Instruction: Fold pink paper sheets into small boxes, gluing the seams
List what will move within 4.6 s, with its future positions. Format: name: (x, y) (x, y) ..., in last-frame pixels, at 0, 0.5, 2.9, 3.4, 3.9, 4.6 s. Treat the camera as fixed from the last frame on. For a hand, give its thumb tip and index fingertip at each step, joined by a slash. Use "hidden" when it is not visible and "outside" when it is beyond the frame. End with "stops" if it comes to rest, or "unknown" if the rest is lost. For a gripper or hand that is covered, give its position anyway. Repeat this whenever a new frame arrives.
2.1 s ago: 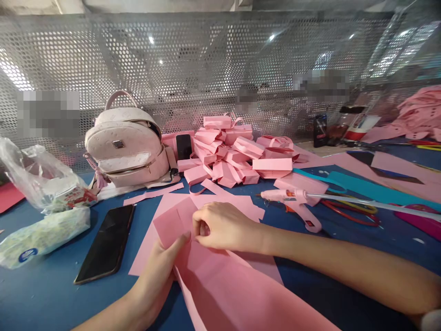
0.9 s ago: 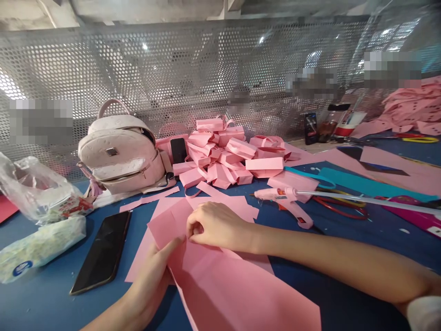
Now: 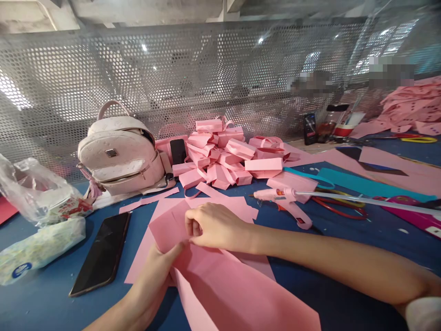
creased pink paper box sheet: (218, 274) (219, 273) (178, 245) (178, 244) (190, 240) (197, 227)
right hand: (195, 238)/(193, 236) (198, 238)/(193, 236) (223, 264)/(208, 258) (222, 255)/(209, 254) (222, 270)/(228, 272) (214, 263)/(221, 268)

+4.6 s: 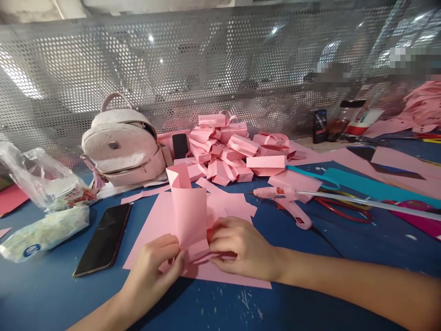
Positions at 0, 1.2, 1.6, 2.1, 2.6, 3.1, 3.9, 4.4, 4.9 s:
creased pink paper box sheet: (193, 221) (200, 200) (193, 200) (193, 199) (194, 202) (196, 204) (198, 207) (193, 202) (198, 208)
left hand: (186, 248)/(180, 273) (194, 222)/(205, 214) (194, 219)/(204, 217) (194, 226)/(205, 224) (194, 227)/(188, 192) (192, 226)/(196, 194) (202, 234)/(203, 202) (200, 233)/(204, 241) (186, 224)/(166, 171)
right hand: (208, 256)/(214, 261) (206, 222)/(205, 224) (206, 221)/(209, 221) (207, 221)/(208, 222) (208, 217)/(209, 222) (205, 221)/(205, 223) (200, 235)/(203, 239) (203, 235)/(208, 233) (223, 230)/(213, 235)

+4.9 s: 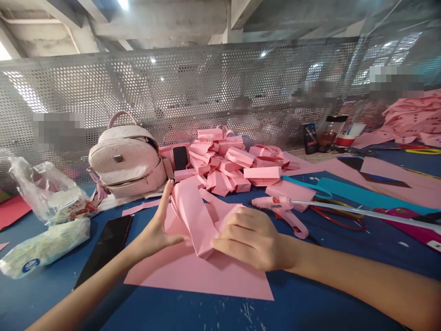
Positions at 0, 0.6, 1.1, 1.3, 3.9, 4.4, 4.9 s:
creased pink paper box sheet: (198, 217) (199, 211) (195, 227) (201, 231) (186, 219) stops
left hand: (187, 234)/(169, 183) (161, 211)/(162, 208) (157, 203)/(170, 182) (166, 230)/(187, 222) (171, 279)/(181, 269) (170, 278)/(174, 268) (168, 275)/(173, 267)
right hand: (222, 237)/(214, 243) (224, 224)/(219, 232) (212, 252)/(221, 258) (210, 259)/(221, 266) (196, 249)/(191, 263) unknown

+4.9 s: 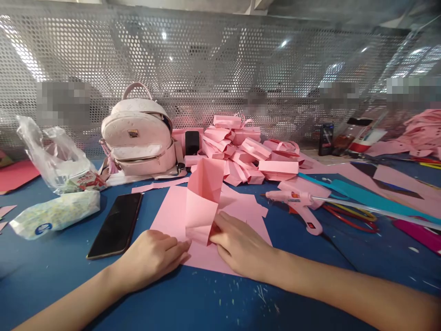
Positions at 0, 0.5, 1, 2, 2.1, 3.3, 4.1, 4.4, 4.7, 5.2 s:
creased pink paper box sheet: (205, 204) (203, 205) (200, 205) (192, 210) (193, 211) (203, 228) (210, 254) (207, 255) (202, 259) (210, 255)
left hand: (187, 254)/(189, 246) (187, 254)/(188, 248) (176, 234)/(185, 235) (176, 240)/(176, 233) (176, 239)/(178, 234) (206, 243)/(206, 229) (224, 280)/(215, 270) (203, 291)/(198, 262) (190, 294)/(189, 257) (218, 275)/(213, 253)
right hand: (219, 241)/(212, 247) (225, 238)/(219, 241) (211, 254)/(210, 237) (184, 257)/(178, 246) (185, 264)/(174, 244) (222, 213)/(217, 222) (219, 252)/(222, 247) (220, 261)/(225, 257) (223, 262)/(226, 258) (228, 255)/(231, 254)

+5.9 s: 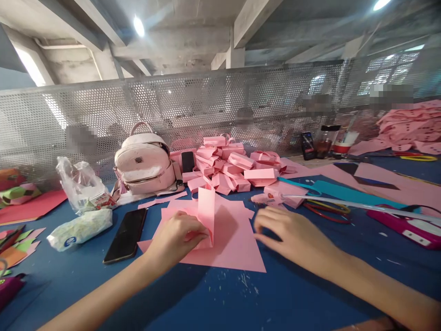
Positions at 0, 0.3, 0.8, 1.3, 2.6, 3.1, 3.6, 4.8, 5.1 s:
pink hot glue gun: (273, 200) (273, 201) (274, 211) (258, 238) (262, 238) (257, 252) (256, 254) (252, 265) (254, 261)
right hand: (256, 229)/(265, 234) (292, 222)/(291, 216) (275, 223)/(268, 225) (263, 250)/(258, 250) (264, 252)/(264, 258) (258, 258)/(268, 262) (258, 260)/(269, 266) (259, 268)/(275, 280) (258, 266)/(275, 276)

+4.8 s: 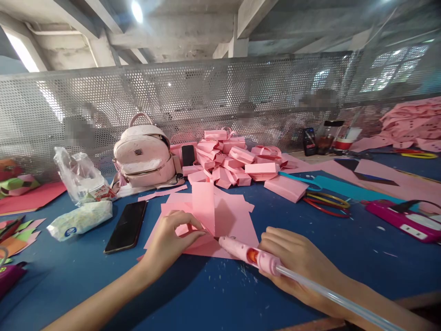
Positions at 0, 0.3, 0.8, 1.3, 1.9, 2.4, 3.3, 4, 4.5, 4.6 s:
pink hot glue gun: (252, 256) (254, 252) (254, 239) (254, 249) (254, 256) (254, 244) (257, 248) (269, 198) (271, 190) (272, 191)
right hand: (260, 258)/(276, 269) (260, 256)/(276, 266) (258, 243)/(273, 250) (260, 253)/(278, 262) (259, 260)/(278, 269) (259, 250)/(273, 260) (261, 253)/(276, 261) (269, 205)/(267, 213) (267, 196)/(269, 201) (268, 200)/(271, 203)

